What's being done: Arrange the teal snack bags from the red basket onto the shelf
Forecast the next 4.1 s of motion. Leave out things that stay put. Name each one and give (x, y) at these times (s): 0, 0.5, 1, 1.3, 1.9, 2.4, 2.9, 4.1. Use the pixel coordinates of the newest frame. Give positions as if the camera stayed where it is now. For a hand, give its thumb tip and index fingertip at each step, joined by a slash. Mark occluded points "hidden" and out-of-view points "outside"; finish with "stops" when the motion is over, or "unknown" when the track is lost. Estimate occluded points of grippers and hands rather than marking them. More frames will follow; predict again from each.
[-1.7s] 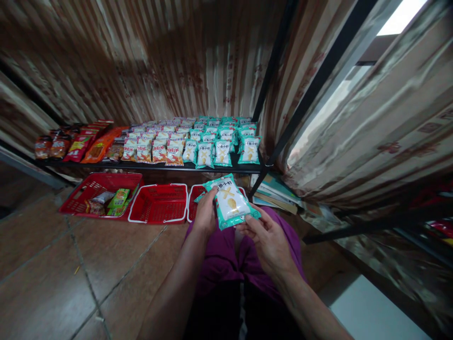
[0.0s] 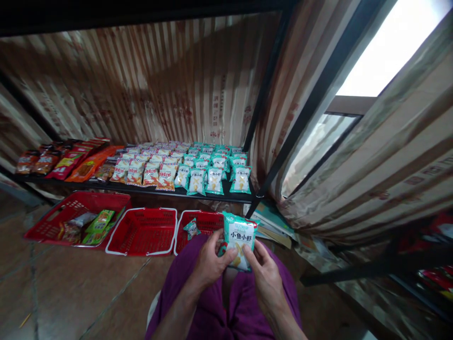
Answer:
teal snack bag: (239, 241) (240, 221) (248, 187) (246, 183) (243, 181) (244, 182) (243, 182) (241, 179)
left hand: (237, 249)/(231, 232) (236, 226)/(231, 215) (243, 191)/(237, 182) (242, 186)/(237, 177) (240, 189)/(232, 178) (241, 190)/(232, 178) (240, 190)/(234, 178) (236, 188)/(231, 179)
right hand: (244, 245)/(243, 236) (244, 223)/(245, 219) (247, 192)/(259, 184) (247, 187)/(256, 181) (245, 183)/(250, 178) (245, 185)/(253, 179) (245, 185)/(250, 181) (241, 182)/(247, 178)

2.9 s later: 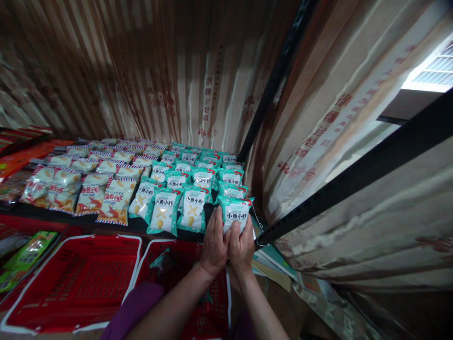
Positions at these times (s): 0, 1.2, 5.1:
right hand: (236, 222)/(245, 211) (232, 216)/(240, 205) (227, 161)/(228, 164)

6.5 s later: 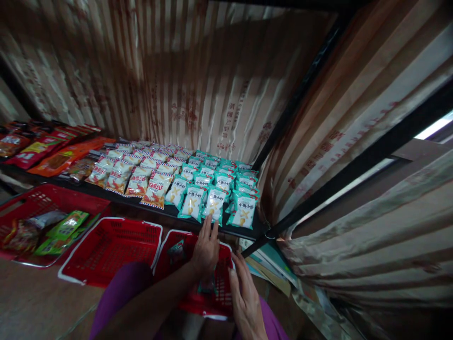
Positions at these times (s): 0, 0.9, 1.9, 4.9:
teal snack bag: (214, 205) (216, 198) (217, 195) (218, 203)
left hand: (216, 239)/(218, 221) (217, 230)/(221, 211) (217, 226)/(220, 207) unknown
right hand: (231, 271)/(230, 254) (219, 198)/(221, 194) (214, 198)/(214, 186) unknown

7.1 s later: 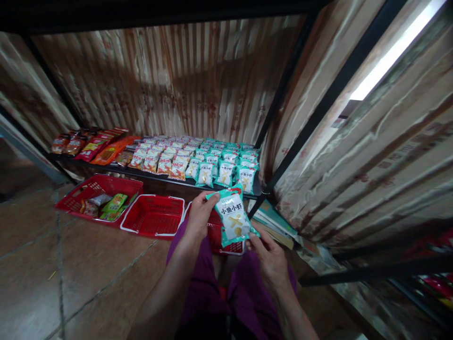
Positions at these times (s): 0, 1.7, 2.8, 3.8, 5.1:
teal snack bag: (233, 216) (230, 222) (231, 217) (229, 216) (222, 214)
left hand: (220, 195)/(218, 196) (213, 201)/(211, 203) (220, 201)/(218, 201) (216, 200)/(209, 198) (205, 196)/(203, 200)
right hand: (249, 232)/(249, 224) (237, 236)/(239, 235) (238, 234)/(242, 235) (244, 233)/(248, 233) (235, 235)/(233, 238)

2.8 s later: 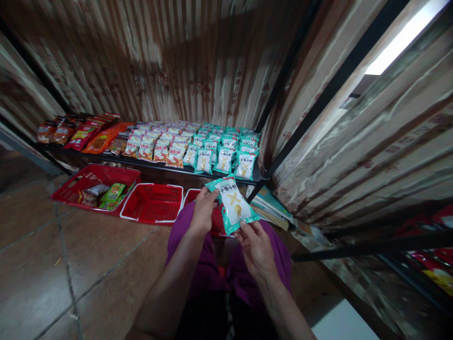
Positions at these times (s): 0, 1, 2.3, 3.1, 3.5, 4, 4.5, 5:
teal snack bag: (232, 204) (230, 203) (222, 200) (225, 204) (232, 203) stops
left hand: (221, 188)/(218, 187) (216, 187)/(209, 185) (205, 184)/(203, 187) (211, 185)/(210, 188) (230, 195)/(225, 191) (230, 198)/(224, 192) (230, 199)/(224, 193) (234, 204)/(227, 194)
right hand: (240, 220)/(243, 221) (246, 219)/(249, 219) (236, 221)/(233, 224) (229, 226)/(232, 226) (234, 223)/(236, 224) (243, 219)/(242, 220) (242, 220)/(247, 219) (241, 225)/(238, 210)

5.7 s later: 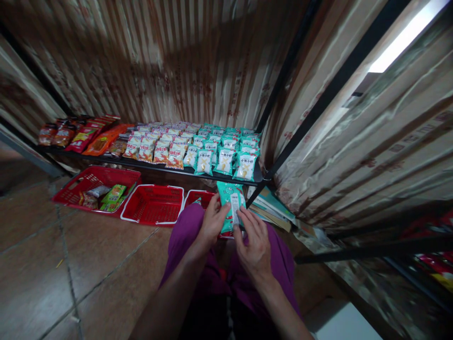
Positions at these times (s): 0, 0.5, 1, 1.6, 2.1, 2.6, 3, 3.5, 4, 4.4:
teal snack bag: (232, 207) (240, 207) (243, 206) (235, 201) (233, 171) (228, 164) (227, 164) (226, 160) stops
left hand: (233, 203)/(227, 194) (231, 207)/(236, 203) (228, 213)/(226, 206) (225, 210)/(224, 202) (224, 180)/(223, 168) (222, 176)/(225, 166) (227, 178)/(228, 169) (227, 180)/(226, 168) stops
right hand: (236, 226)/(236, 211) (236, 221)/(243, 211) (250, 218)/(248, 215) (237, 213)/(239, 210) (234, 181)/(237, 178) (228, 174)/(232, 173) (228, 174)/(235, 171) (228, 165)/(223, 154) (228, 164)/(224, 154) (227, 161)/(224, 151)

